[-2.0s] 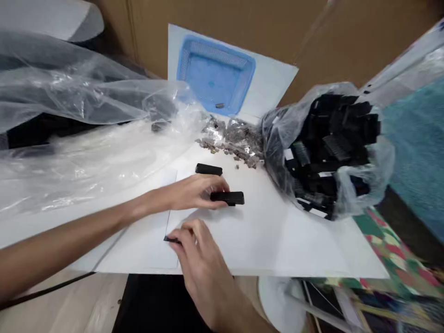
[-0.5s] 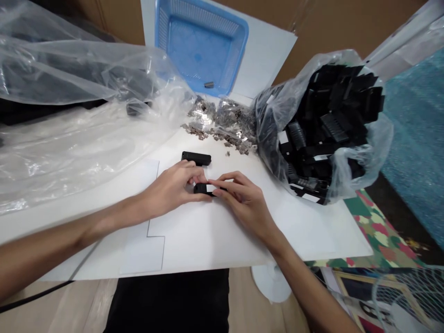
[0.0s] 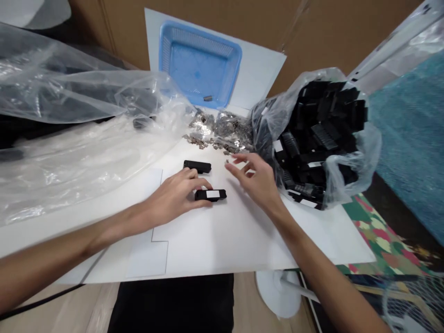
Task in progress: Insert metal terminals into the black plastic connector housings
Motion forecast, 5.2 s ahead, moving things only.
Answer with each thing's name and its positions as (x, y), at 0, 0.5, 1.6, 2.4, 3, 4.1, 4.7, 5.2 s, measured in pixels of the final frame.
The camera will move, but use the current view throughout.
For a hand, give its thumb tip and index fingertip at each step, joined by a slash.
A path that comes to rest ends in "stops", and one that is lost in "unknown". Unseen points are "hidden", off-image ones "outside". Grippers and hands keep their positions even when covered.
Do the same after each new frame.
black plastic connector housing: (211, 195) (200, 175) (204, 187) (207, 182) (207, 185) (187, 157) (193, 163) (191, 164)
white adhesive label: (213, 194) hidden hidden hidden hidden (194, 160) (194, 163) hidden
small metal terminal: (227, 162) (221, 173) (220, 181) hidden hidden hidden hidden hidden
left hand: (213, 205)/(209, 192) (208, 182)/(202, 169) (200, 192)/(216, 181) (209, 190)/(224, 179) (207, 193)/(223, 189) (192, 163)/(199, 142) (196, 172)/(196, 155) (194, 150)/(195, 150)
right hand: (224, 166)/(226, 161) (222, 173)/(224, 173) (219, 177)/(220, 179) (216, 188)/(213, 173) (214, 192)/(215, 159) (201, 154)/(194, 149) (212, 157)/(209, 157) (215, 149)/(215, 148)

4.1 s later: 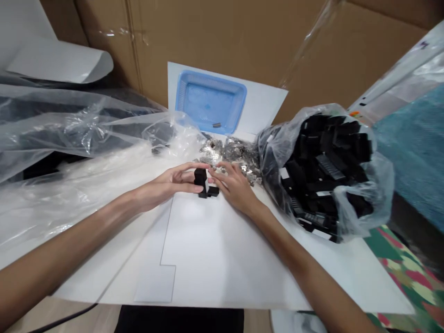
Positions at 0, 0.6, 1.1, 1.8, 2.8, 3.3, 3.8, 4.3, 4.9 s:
black plastic connector housing: (201, 182) (208, 186) (206, 186) (211, 195) (212, 198) (215, 202) (210, 195) (213, 197) (203, 187)
small metal terminal: hidden (220, 182) (224, 175) (218, 182) (220, 191) (221, 196) hidden hidden hidden
left hand: (205, 189)/(212, 168) (209, 198)/(210, 181) (208, 176)/(208, 174) (217, 186)/(221, 186) (219, 195)/(220, 184) (215, 198)/(221, 193) (218, 200)/(218, 186) (212, 205)/(222, 193) (205, 178)/(209, 189)
right hand: (213, 177)/(206, 171) (224, 184)/(221, 183) (227, 177)/(226, 175) (222, 182)/(216, 188) (221, 193)/(227, 196) (222, 198)/(228, 200) (217, 198)/(213, 188) (219, 199)/(215, 191) (212, 190)/(208, 181)

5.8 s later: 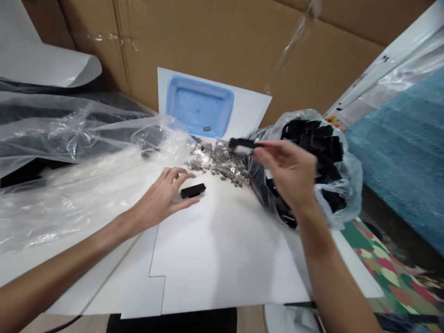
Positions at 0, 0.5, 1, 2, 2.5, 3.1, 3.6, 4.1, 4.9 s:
black plastic connector housing: (245, 146) (331, 130) (323, 134) (319, 141) stops
black plastic connector housing: (193, 191) (201, 203) (201, 204) (200, 208) (200, 212) (203, 214) (205, 213) (205, 213) (201, 220)
white adhesive label: hidden hidden hidden (156, 292) (192, 247) (205, 210) (207, 209) (207, 210) (201, 214)
left hand: (200, 200)/(196, 178) (199, 206)/(201, 203) (201, 207)/(202, 203) (206, 211)/(202, 205) (204, 216)/(203, 209) (206, 219)/(203, 198) (206, 219)/(203, 200) (206, 218)/(203, 200) (168, 173)/(163, 177)
right hand: (255, 153)/(257, 148) (326, 133)/(328, 129) (312, 144)/(323, 141) (161, 295)/(148, 300) (197, 248)/(201, 244) (204, 206)/(205, 207) (204, 205)/(206, 205) (206, 206)/(207, 204) (220, 197)/(217, 193)

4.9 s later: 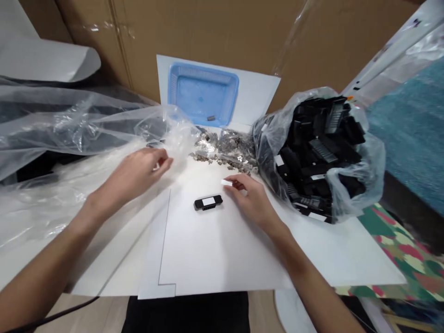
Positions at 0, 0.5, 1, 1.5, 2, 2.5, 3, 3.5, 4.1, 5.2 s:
black plastic connector housing: hidden hidden (140, 141) (203, 191) (206, 193) (206, 193) (200, 183) (201, 185) (198, 191) (198, 193)
white adhesive label: (227, 183) (227, 182) (229, 182) (228, 179) (208, 191) (207, 192) (200, 183) hidden hidden hidden
small metal terminal: hidden hidden hidden hidden hidden hidden (229, 167) (234, 165) (211, 183) hidden
left hand: (171, 163)/(167, 168) (131, 141)/(133, 141) (142, 140)/(136, 143) (204, 190)/(207, 188) (204, 199)/(210, 189) (204, 197)/(208, 188) (204, 189)/(203, 178) (201, 184)/(201, 175) (206, 198)/(209, 183) (202, 202)/(216, 193)
right hand: (225, 185)/(223, 182) (226, 184)/(225, 181) (225, 182)/(221, 178) (226, 185)/(223, 173) (208, 196)/(203, 186) (205, 197)/(203, 189) (232, 168)/(230, 166) (235, 167)/(237, 172) (213, 184)/(213, 177) (209, 197)/(210, 165)

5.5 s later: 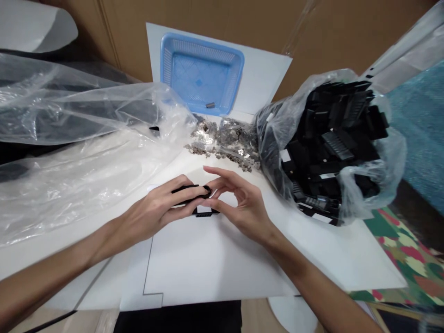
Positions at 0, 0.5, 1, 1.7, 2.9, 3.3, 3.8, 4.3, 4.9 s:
black plastic connector housing: (192, 194) (184, 186) (192, 179) (180, 169) (185, 183) (187, 186) (191, 190) (193, 193) (196, 194)
white adhesive label: hidden hidden (193, 186) (178, 169) hidden hidden hidden hidden hidden
small metal terminal: (231, 176) (231, 176) (219, 176) (204, 176) (210, 174) (206, 178) (205, 183) (206, 184) (209, 186)
left hand: (195, 202)/(211, 195) (196, 183)/(200, 188) (199, 190)/(200, 175) (184, 166)/(178, 174) (194, 168)/(194, 187) (204, 195)/(203, 184) (204, 194)/(198, 188) (205, 199)/(200, 194) (207, 201)/(203, 191)
right hand: (202, 201)/(203, 167) (209, 193)/(191, 181) (208, 184)/(205, 177) (206, 178)/(200, 180) (213, 178)/(211, 179) (209, 181)/(208, 184) (207, 184)/(210, 188) (205, 183)/(209, 185) (208, 187)/(211, 192)

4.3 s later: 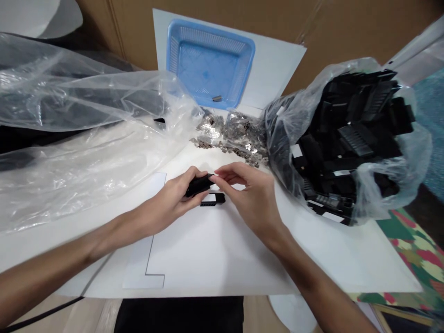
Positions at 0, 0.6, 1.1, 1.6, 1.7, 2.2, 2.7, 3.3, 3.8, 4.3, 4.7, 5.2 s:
black plastic connector housing: (198, 185) (201, 187) (198, 184) (197, 184) (198, 185) (188, 176) (192, 184) (318, 132) (310, 169) (315, 175) outside (408, 165)
white adhesive label: hidden hidden hidden hidden hidden hidden (188, 186) (315, 139) (308, 172) (315, 177) (427, 192) (395, 169)
left hand: (211, 192)/(205, 187) (212, 194)/(208, 184) (203, 195)/(219, 180) (200, 194)/(216, 180) (200, 194)/(216, 181) (202, 167)/(204, 177) (202, 170)/(203, 184) (206, 199)/(202, 191) (209, 199)/(205, 193) (210, 198)/(206, 192) (208, 198)/(204, 192) (207, 198)/(202, 193)
right hand: (211, 175)/(215, 178) (213, 180)/(216, 185) (213, 185)/(209, 174) (213, 185)/(209, 173) (214, 186)/(210, 174) (209, 181)/(201, 170) (212, 185)/(206, 184) (359, 121)/(362, 103) (348, 157)/(344, 148) (359, 166)/(352, 156) outside outside

